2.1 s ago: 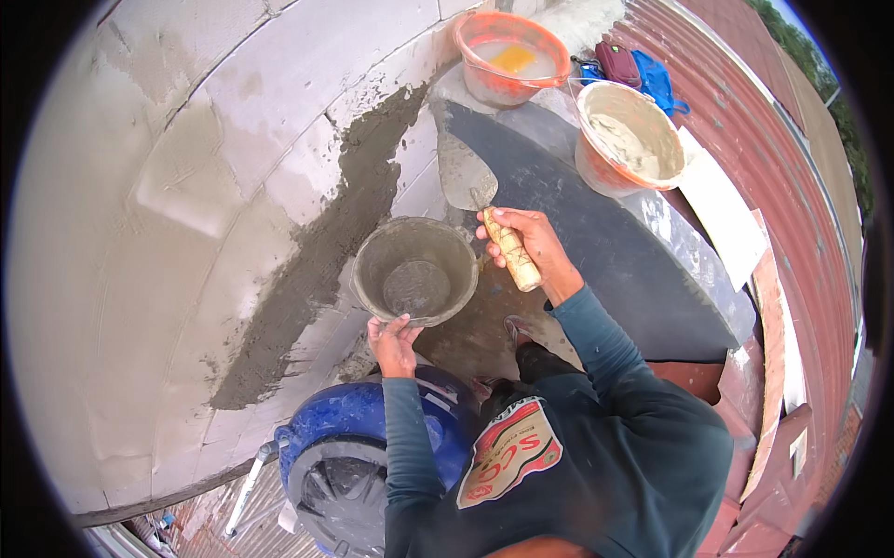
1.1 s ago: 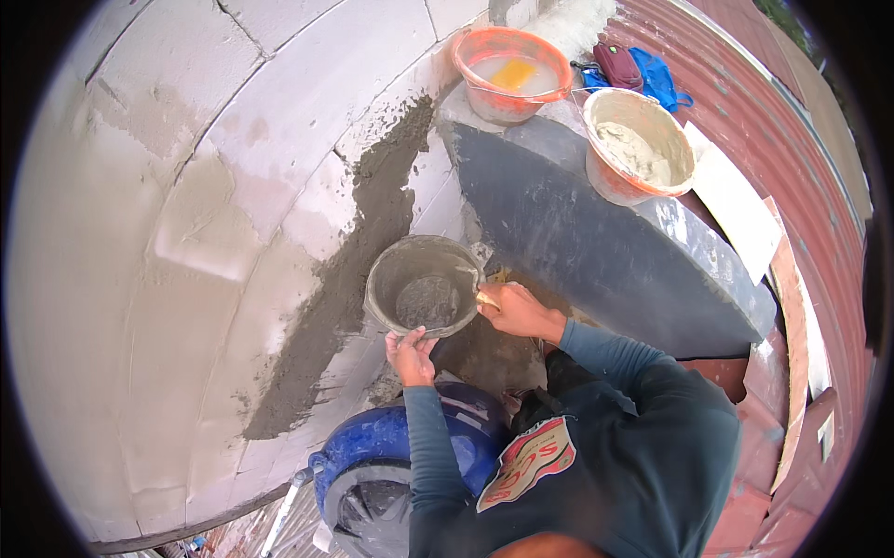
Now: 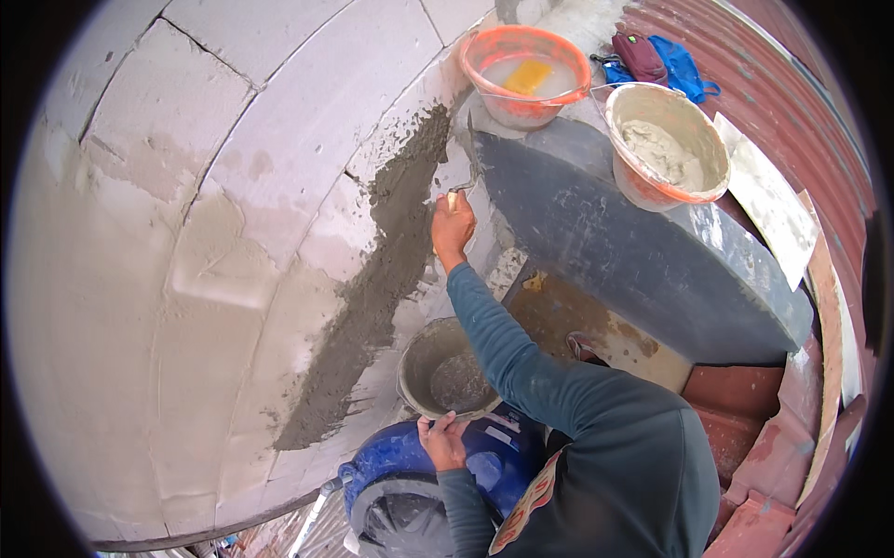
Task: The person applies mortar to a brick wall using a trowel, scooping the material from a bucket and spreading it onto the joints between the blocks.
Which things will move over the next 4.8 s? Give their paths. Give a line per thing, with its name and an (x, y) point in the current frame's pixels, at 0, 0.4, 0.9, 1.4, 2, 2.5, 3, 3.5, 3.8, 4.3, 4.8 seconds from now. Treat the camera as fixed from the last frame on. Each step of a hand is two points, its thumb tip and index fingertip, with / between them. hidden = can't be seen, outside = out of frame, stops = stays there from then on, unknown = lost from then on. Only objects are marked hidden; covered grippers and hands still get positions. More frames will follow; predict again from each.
wooden-handled trowel: (457, 186) (471, 203) (446, 189) (409, 194) (418, 186) (435, 206) (374, 201) (507, 293) (507, 290) (549, 326) (535, 323)
grey mortar bucket: (450, 371) (460, 367) (467, 379) (462, 365) (461, 372) (469, 372) (459, 367) (478, 323) (493, 317) (498, 325) (483, 324)
left hand: (451, 415)/(434, 411) (455, 412)/(438, 409) (462, 422)/(446, 418) (458, 409)/(442, 404) (460, 414)/(444, 410) (468, 416)/(452, 414) (460, 407)/(446, 404) (475, 364)/(456, 363) (489, 356)/(470, 351) (497, 372)/(476, 364) (482, 368)/(462, 365)
right hand: (440, 194)/(449, 196) (467, 213)/(459, 217) (454, 190)/(441, 204) (421, 199)/(409, 219) (426, 183)/(410, 198) (442, 207)/(431, 224) (382, 202)/(366, 224) (534, 317)/(538, 309) (536, 312)/(536, 305) (552, 309)/(557, 324) (549, 317)/(546, 328)

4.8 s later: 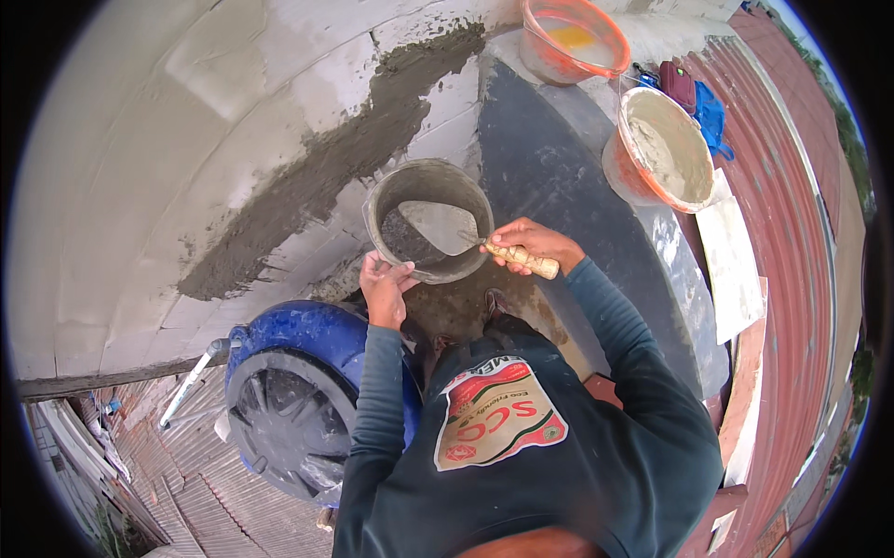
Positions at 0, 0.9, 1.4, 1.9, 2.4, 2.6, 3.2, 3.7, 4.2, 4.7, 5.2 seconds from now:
wooden-handled trowel: (478, 241) (517, 172) (477, 244) (492, 124) (455, 153) (470, 217) (450, 101) (434, 61) (431, 131) (512, 147) (504, 121)
grey mortar bucket: (429, 222) (412, 226) (432, 210) (395, 255) (408, 227) (418, 200) (402, 284) (404, 265) (416, 264) (423, 263) (426, 247)
left hand: (409, 264)/(392, 253) (390, 265)/(375, 255) (407, 249)/(392, 239) (376, 293)/(360, 285) (387, 264)/(372, 256) (394, 241)/(379, 233) (383, 321)/(370, 314) (394, 307)/(380, 299) (402, 305)/(386, 299) (411, 303)/(394, 297) (411, 288)/(396, 282)
right hand: (493, 240)/(485, 252) (532, 186)/(510, 182) (492, 249)/(476, 253) (474, 126)/(473, 131) (439, 193)/(454, 175) (466, 234)/(476, 228) (457, 109)/(441, 117) (442, 63)/(420, 68) (442, 136)/(426, 148) (500, 158)/(503, 163) (494, 136)/(502, 136)

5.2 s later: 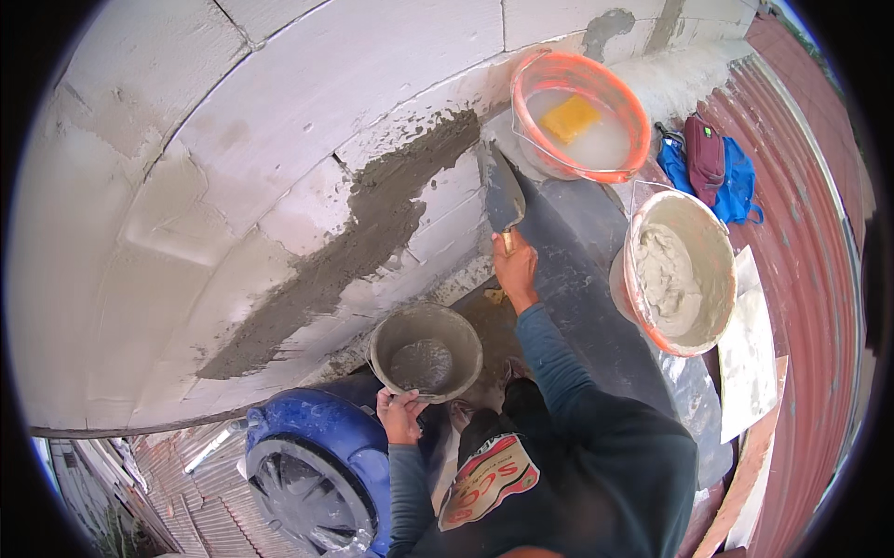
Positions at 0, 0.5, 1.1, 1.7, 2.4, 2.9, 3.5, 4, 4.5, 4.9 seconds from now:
wooden-handled trowel: (506, 218) (474, 311) (467, 330) (481, 355) (438, 383) (419, 402) (426, 269) (363, 366) (425, 353) (428, 404)
grey mortar bucket: (426, 353) (428, 316) (440, 333) (417, 355) (397, 361) (388, 363) (366, 385) (347, 336) (366, 376) (388, 382)
left hand: (410, 393)/(396, 387) (415, 359)/(398, 352) (430, 375)/(414, 366) (408, 402)/(393, 384) (389, 404)/(372, 396) (373, 398)/(357, 388) (352, 420)/(338, 410) (341, 373)/(325, 364) (357, 415)/(339, 400) (372, 422)/(356, 408)
right hand: (494, 237)/(504, 235) (494, 327)/(499, 319) (482, 350)/(485, 343) (478, 352)/(487, 359) (447, 382)/(446, 389) (430, 406)/(422, 408) (379, 272)/(390, 282) (372, 391)/(383, 378) (428, 370)/(439, 364) (437, 400)/(438, 410)

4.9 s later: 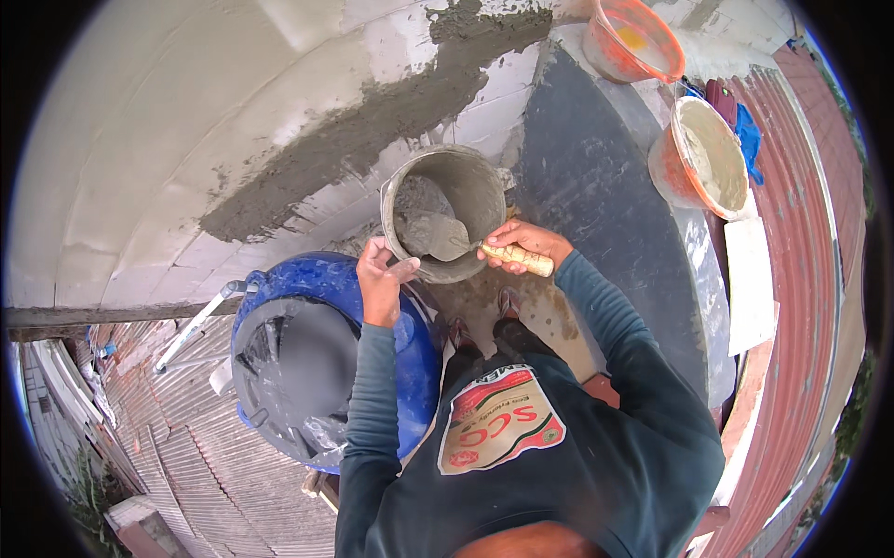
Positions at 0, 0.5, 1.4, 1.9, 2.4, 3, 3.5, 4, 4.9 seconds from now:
wooden-handled trowel: (478, 247) (484, 231) (577, 165) (413, 29) (484, 98) (455, 54) (443, 62) (473, 119) (395, 60)
grey mortar bucket: (443, 213) (444, 194) (440, 196) (374, 239) (365, 205) (365, 227) (380, 208) (389, 202) (382, 233)
left hand: (415, 260)/(400, 242) (419, 235)/(402, 224) (412, 233)/(395, 222) (363, 279)/(347, 269) (348, 251)/(333, 243) (347, 276)/(330, 268) (358, 251)/(341, 245) (370, 244)/(352, 237) (372, 273)/(356, 265)
right hand: (489, 241)/(485, 256) (496, 231)/(491, 245) (594, 172)/(565, 165) (388, 42)/(397, 51) (465, 106)/(462, 118) (444, 53)/(430, 63) (442, 69)/(425, 75) (463, 130)/(462, 145) (390, 48)/(372, 58)

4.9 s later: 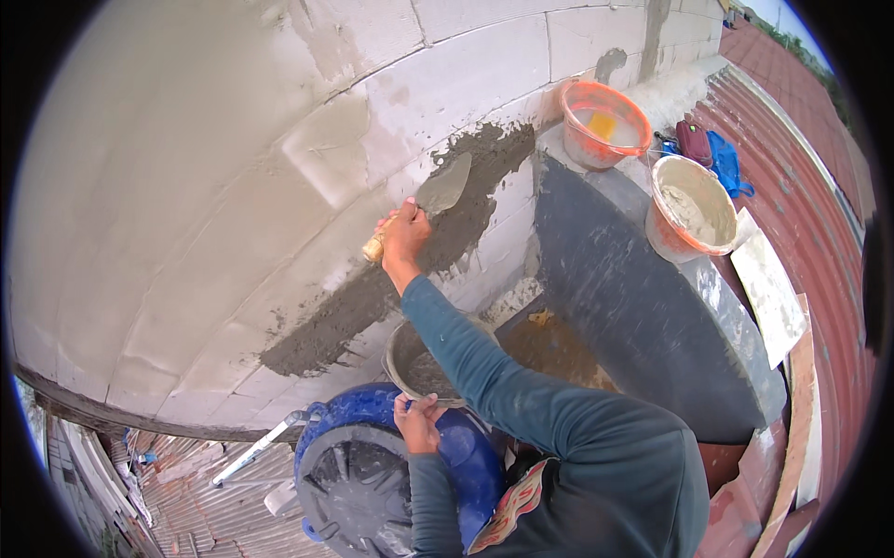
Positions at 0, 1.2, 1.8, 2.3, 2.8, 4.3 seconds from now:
wooden-handled trowel: (418, 208) (518, 317) (540, 356) (543, 344) (588, 258) (539, 320)
grey mortar bucket: (433, 361) (482, 318) (512, 331) (505, 323) (511, 306) (498, 323)
left hand: (429, 397)/(413, 393) (475, 364)/(460, 352) (493, 377)/(479, 362) (486, 362)/(471, 352) (489, 341)/(474, 332) (476, 371)/(464, 354)
right hand: (411, 198)/(397, 208) (525, 328)/(537, 325) (549, 347)/(546, 362) (551, 341)/(547, 354) (589, 258)/(575, 262) (552, 261)/(559, 246)

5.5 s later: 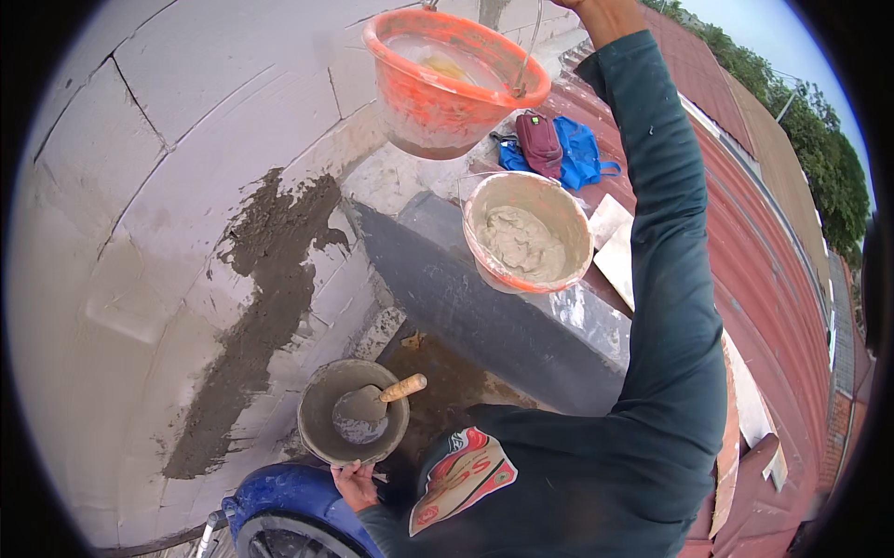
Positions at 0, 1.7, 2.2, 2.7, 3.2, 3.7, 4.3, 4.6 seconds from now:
wooden-handled trowel: (380, 398) (406, 406) (420, 415) (409, 417) (398, 415) (386, 442) (386, 408) (381, 384)
grey mortar bucket: (353, 413) (376, 406) (386, 412) (378, 421) (368, 420) (360, 436) (361, 418) (359, 405)
orange bucket with water and sponge: (453, 81) (705, 388) stops
left hand: (356, 465)/(341, 453) (348, 447)/(344, 424) (355, 456)/(352, 432) (360, 468)/(349, 446) (355, 464)/(343, 450) (353, 477)/(339, 466) (361, 456)/(348, 455) (359, 443)/(347, 443)
right hand: outside (768, 352)/(763, 359) (772, 354)/(768, 365) (734, 352)/(729, 359) (663, 337)/(676, 331) (403, 458)/(403, 445) (409, 426)/(406, 420) (403, 406)/(401, 401)

